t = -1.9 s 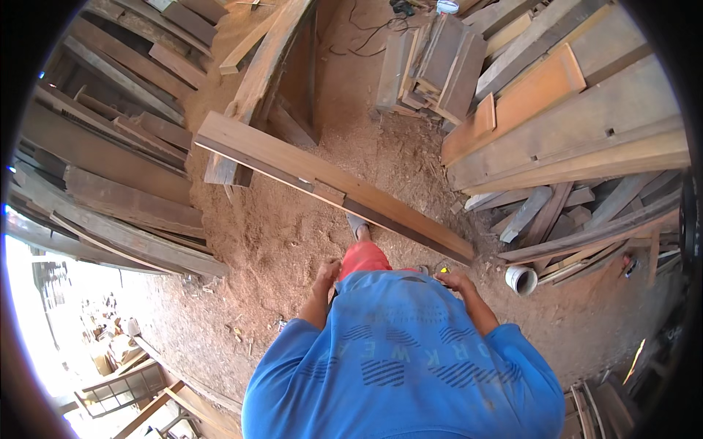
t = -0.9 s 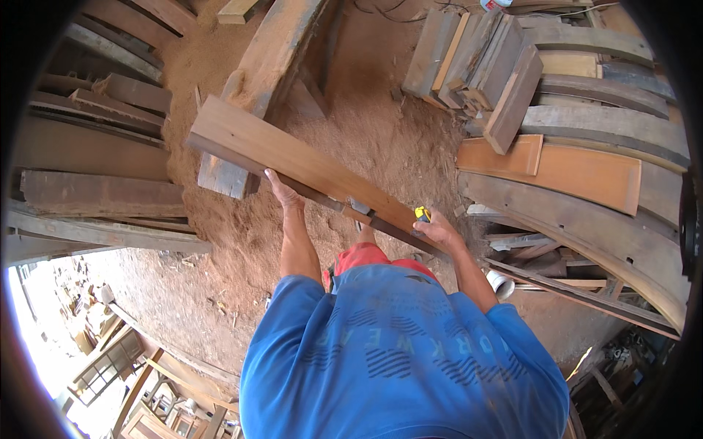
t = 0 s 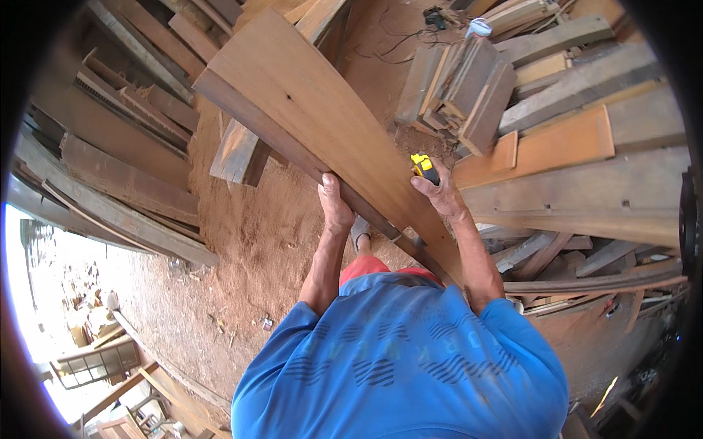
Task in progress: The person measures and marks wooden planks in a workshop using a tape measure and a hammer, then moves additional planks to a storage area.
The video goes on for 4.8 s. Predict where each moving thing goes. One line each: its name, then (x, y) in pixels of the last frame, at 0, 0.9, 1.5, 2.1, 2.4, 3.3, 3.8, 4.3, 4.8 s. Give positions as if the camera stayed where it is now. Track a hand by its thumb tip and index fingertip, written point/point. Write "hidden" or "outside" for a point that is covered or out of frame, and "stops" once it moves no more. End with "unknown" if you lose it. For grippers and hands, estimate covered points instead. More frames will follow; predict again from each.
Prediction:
long notched wooden plank with a dark edge: (351, 165) (319, 154) (265, 101) (278, 88) (299, 84) (271, 102) (303, 73) (312, 79) (330, 69)
yellow and black tape measure: (425, 169) (428, 216) (313, 117) (308, 70) (334, 48) (345, 28) outside (324, 7) (345, 10)
left hand: (322, 178)/(334, 155) (283, 241)/(299, 188) (136, 168)/(185, 99) (161, 132)/(187, 98) (281, 168)/(293, 158) (304, 168)/(306, 164) (299, 133)/(308, 131) (294, 140)/(310, 144) (299, 96)/(316, 113)
right hand: (414, 180)/(416, 170) (403, 244)/(415, 206) (276, 143)/(289, 106) (273, 92)/(284, 69) (304, 66)/(312, 52) (324, 43)/(330, 25) (306, 6)/(315, 6) (310, 10)/(312, 14) (333, 11)/(333, 16)

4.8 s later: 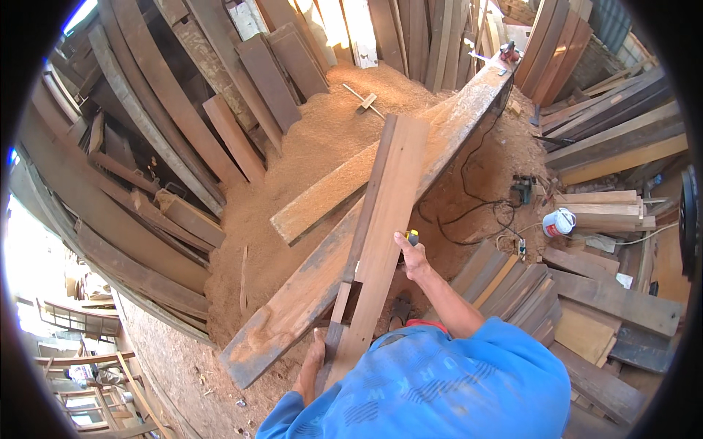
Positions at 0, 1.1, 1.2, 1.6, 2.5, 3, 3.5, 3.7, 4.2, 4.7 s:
long notched wooden plank with a dark edge: (366, 285) (378, 249) (377, 247) (397, 204) (399, 197) (385, 209) stops
yellow and black tape measure: (412, 237) (441, 213) (439, 208) (462, 159) (438, 153) (413, 166) stops
left hand: (315, 330)/(329, 338) (336, 260)/(335, 268) (338, 255)/(336, 264) (368, 203)/(363, 214) (384, 208)/(368, 200) (381, 246)/(355, 223) (379, 257)/(357, 229) stops
right hand: (395, 236)/(394, 237) (427, 204)/(424, 209) (427, 200)/(424, 206) (449, 151)/(447, 157) (435, 161)/(448, 145) (406, 176)/(419, 158) stops

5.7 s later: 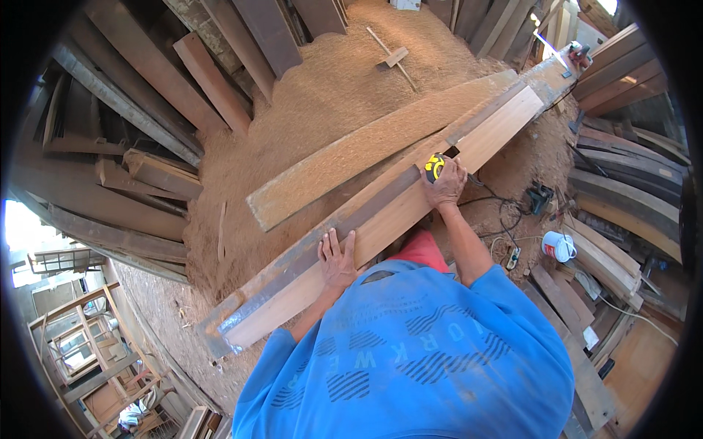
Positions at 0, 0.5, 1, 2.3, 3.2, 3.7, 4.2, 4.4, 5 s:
yellow and black tape measure: (434, 167) (435, 167) (436, 167) (427, 166) (512, 231) (543, 185) (551, 114) (540, 107) (496, 112)
left hand: (368, 266)/(351, 232) (369, 265)/(348, 233) (370, 266)/(348, 232) (364, 264)/(343, 230) (462, 173)/(458, 139) (460, 174)/(457, 140) (458, 167)/(457, 148) (470, 175)/(466, 145) (498, 146)/(485, 147)
right hand: (424, 172)/(445, 158) (425, 171)/(445, 157) (425, 171)/(444, 158) (417, 169)/(441, 157) (506, 230)/(514, 236) (539, 183)/(536, 187) (557, 110)/(548, 110) (543, 100)/(535, 104) (502, 121)/(488, 114)

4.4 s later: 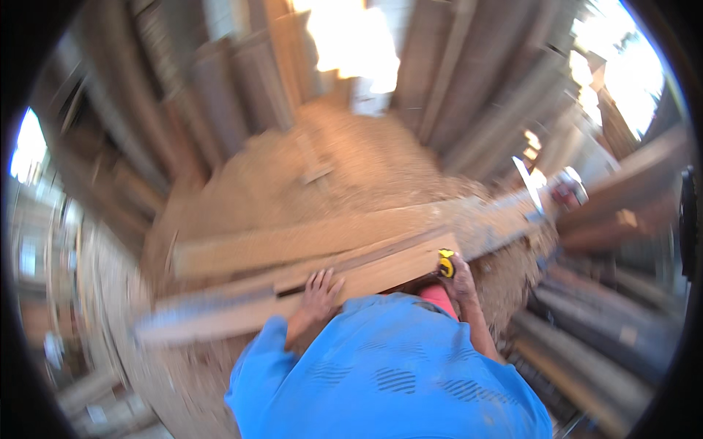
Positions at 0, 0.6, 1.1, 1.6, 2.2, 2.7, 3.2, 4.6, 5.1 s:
yellow and black tape measure: (446, 262) (377, 261) (361, 285) (331, 249) (330, 252) (330, 250) (329, 250) (379, 228) (466, 212)
left hand: (340, 306)/(343, 280) (372, 292)/(363, 287) (353, 301)/(353, 300) (344, 305)/(347, 309) (346, 307)/(349, 313) (346, 306)/(350, 312) (345, 306)/(348, 310) (341, 292)/(343, 294) (339, 295)/(334, 304)
right hand: (454, 255)/(442, 257) (376, 272)/(371, 259) (370, 290)/(350, 285) (343, 252)/(329, 261) (342, 254)/(326, 265) (343, 254)/(326, 264) (343, 254)/(326, 263) (384, 237)/(368, 221) (459, 210)/(455, 197)

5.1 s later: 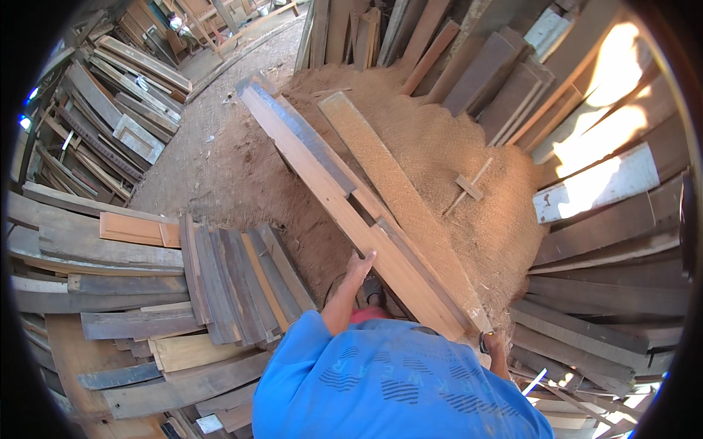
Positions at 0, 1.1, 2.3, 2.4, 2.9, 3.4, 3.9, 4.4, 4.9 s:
left hand: (373, 253)/(361, 253) (376, 281)/(371, 281) (278, 138)/(274, 142) (280, 140)/(276, 146) (267, 142)/(267, 148) (267, 144)/(269, 149) (323, 264)/(325, 271) (311, 310)/(317, 313) (336, 329)/(340, 335)
right hand: (484, 335)/(494, 327) (421, 270)/(430, 255) (334, 190)/(344, 170) (334, 190)/(345, 171) (328, 183)/(344, 170) (333, 186)/(345, 169) (336, 184)/(347, 168) (342, 227)/(345, 201) (364, 271)/(361, 247)

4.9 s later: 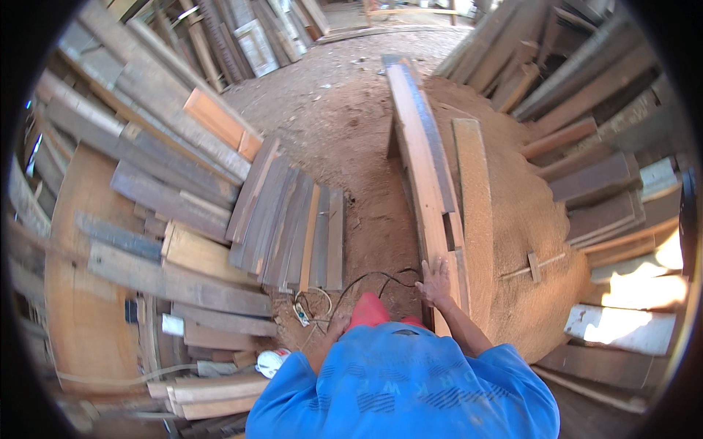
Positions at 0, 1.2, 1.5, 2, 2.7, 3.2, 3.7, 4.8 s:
left hand: (352, 316)/(351, 323) (336, 387)/(341, 391) (326, 378)/(332, 383) (314, 361)/(314, 362) (283, 356)/(291, 353) (178, 358)/(178, 359) (162, 357)/(160, 357) (153, 348)/(150, 348)
right hand: (416, 284)/(426, 261) (371, 342)/(375, 338) (386, 315)/(386, 308) (381, 280)/(381, 276) (342, 281)/(344, 280) (287, 285)/(290, 284) (301, 289)/(300, 284) (281, 287)/(284, 285)

